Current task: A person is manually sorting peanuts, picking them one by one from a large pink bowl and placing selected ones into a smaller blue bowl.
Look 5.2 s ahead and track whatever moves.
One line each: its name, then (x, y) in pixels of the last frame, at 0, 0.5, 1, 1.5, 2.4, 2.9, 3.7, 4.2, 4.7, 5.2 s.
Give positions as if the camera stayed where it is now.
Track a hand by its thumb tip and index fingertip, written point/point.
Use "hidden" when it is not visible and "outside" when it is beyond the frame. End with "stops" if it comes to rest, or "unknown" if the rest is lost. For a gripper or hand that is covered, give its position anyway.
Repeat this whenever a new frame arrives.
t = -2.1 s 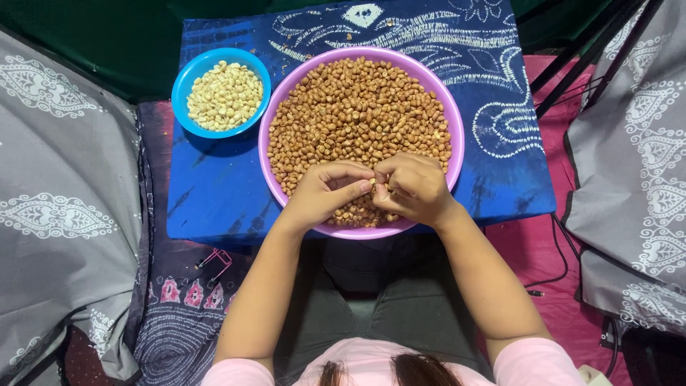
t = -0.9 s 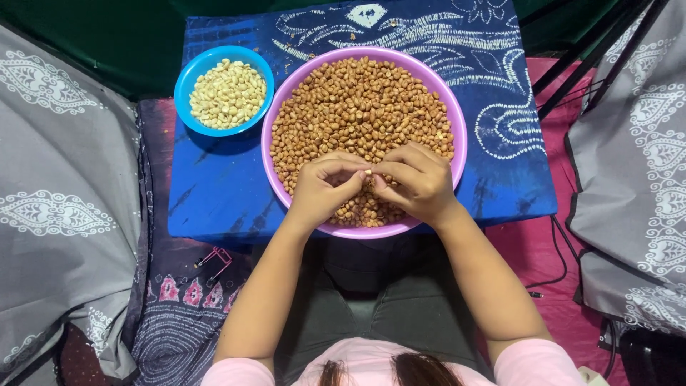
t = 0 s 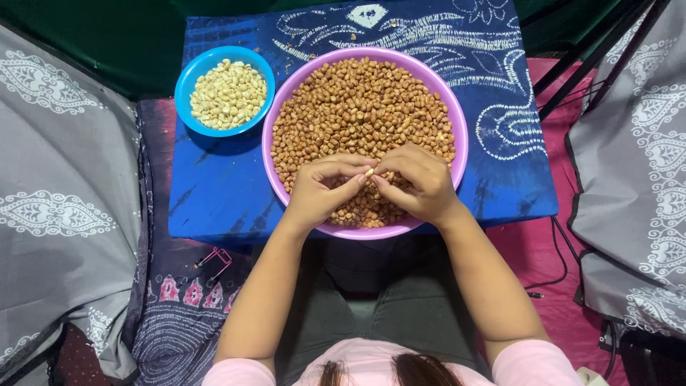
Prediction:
right hand: (372, 172)/(376, 172) (376, 178)/(406, 195) (373, 181)/(405, 197) (372, 179)/(404, 198) (375, 179)/(400, 197) (380, 172)/(400, 194) (368, 173)/(395, 173) (372, 169)/(392, 179) (374, 176)/(375, 167) (371, 173)/(369, 168)

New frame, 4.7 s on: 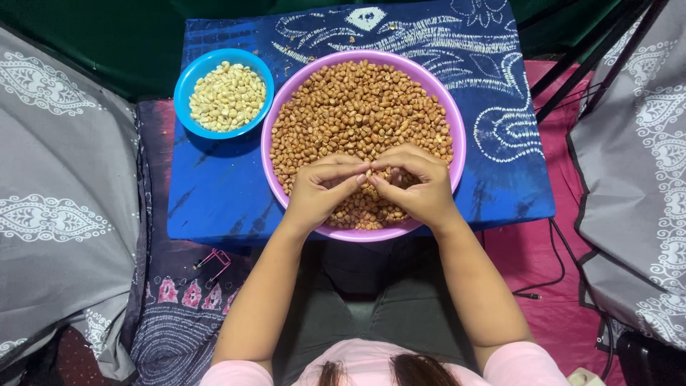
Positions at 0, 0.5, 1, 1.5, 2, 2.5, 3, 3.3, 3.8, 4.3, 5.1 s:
left hand: (363, 180)/(365, 165) (363, 179)/(363, 167) (365, 181)/(360, 174) (366, 181)/(360, 180) (366, 180)/(359, 179) (368, 180)/(368, 175) (356, 167)/(367, 171) (367, 176)/(368, 165) (368, 188)/(368, 179) stops
right hand: (374, 177)/(375, 167) (370, 173)/(368, 169) (376, 170)/(370, 170) (374, 174)/(371, 176) (375, 173)/(371, 175) (376, 175)/(373, 177) (376, 174)/(374, 172) (381, 171)/(372, 172) (373, 183)/(377, 180) stops

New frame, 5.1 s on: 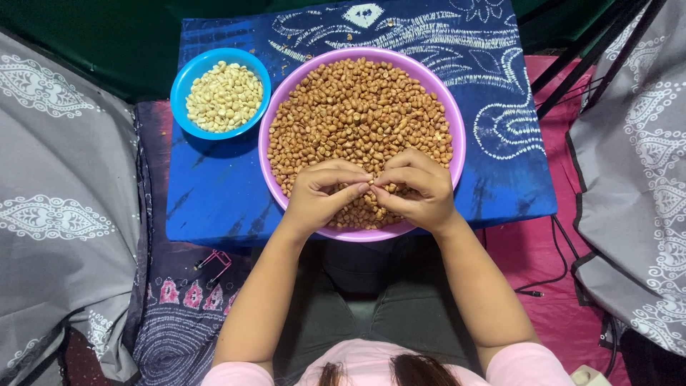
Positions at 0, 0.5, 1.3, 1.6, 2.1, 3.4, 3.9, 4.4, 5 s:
left hand: (368, 189)/(368, 181) (367, 185)/(367, 178) (361, 179)/(358, 168) (363, 182)/(362, 171) (367, 185)/(363, 175) (368, 180)/(366, 175) (366, 180)/(367, 171) (360, 171)/(362, 161) (359, 171)/(359, 161)
right hand: (372, 183)/(379, 184) (369, 181)/(378, 186) (370, 175)/(370, 166) (370, 174)/(370, 171) (372, 175)/(371, 172) (371, 170)/(374, 174) (376, 172)/(379, 177) (377, 167)/(379, 168) (371, 169)/(371, 170)

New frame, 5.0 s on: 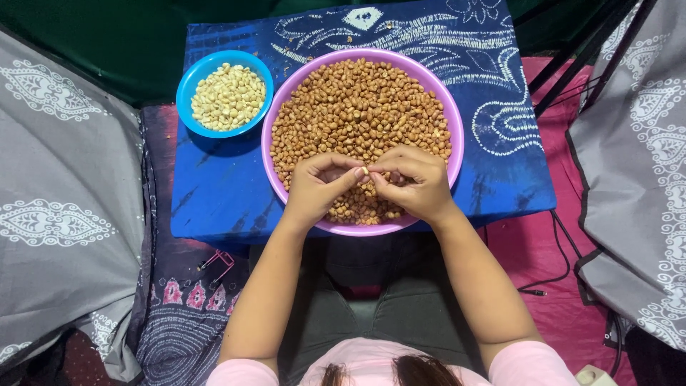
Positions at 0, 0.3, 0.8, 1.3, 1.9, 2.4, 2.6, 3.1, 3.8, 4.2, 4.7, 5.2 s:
right hand: (371, 170)/(372, 171) (371, 170)/(373, 170) (374, 170)/(377, 176) (372, 169)/(374, 174) (385, 163)/(377, 156) (373, 169)/(371, 165) (372, 173)/(372, 171) (368, 177)/(371, 172) (374, 172)/(373, 178) (366, 174)/(365, 166) (366, 174)/(366, 170) (367, 175)/(369, 179)

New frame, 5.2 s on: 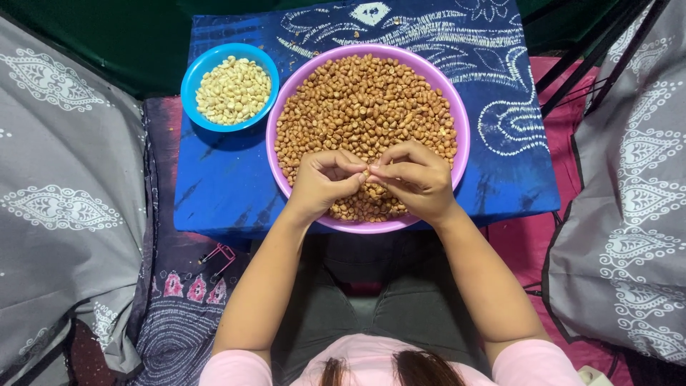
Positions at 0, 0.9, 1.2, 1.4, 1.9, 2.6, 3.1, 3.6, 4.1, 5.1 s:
left hand: (367, 182)/(363, 171) (366, 185)/(362, 174) (365, 181)/(364, 169) (366, 182)/(365, 171) (366, 183)/(365, 172) (357, 168)/(363, 160) (359, 161)/(371, 156) (368, 173)/(374, 164) (369, 172)/(375, 165) (365, 173)/(365, 162)
right hand: (372, 170)/(374, 174) (370, 173)/(373, 178) (373, 174)/(373, 176) (374, 173)/(372, 176) (374, 173)/(371, 175) (378, 167)/(389, 172) (371, 170)/(371, 164) (376, 166)/(376, 167) (376, 168)/(379, 167) (377, 167)/(384, 171)

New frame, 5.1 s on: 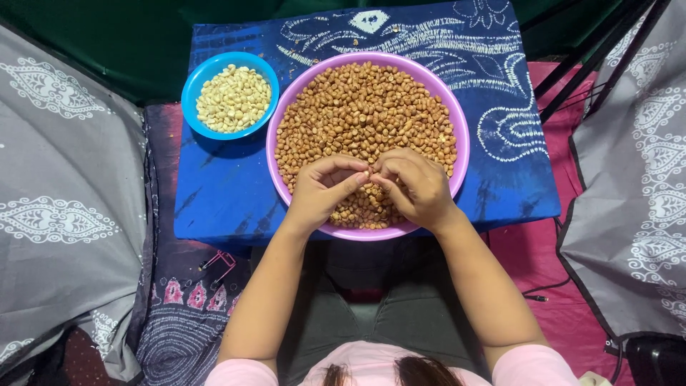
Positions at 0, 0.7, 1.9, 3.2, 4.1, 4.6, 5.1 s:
right hand: (376, 173)/(383, 177) (374, 172)/(375, 172) (357, 197)/(373, 184) (376, 174)/(378, 171) stops

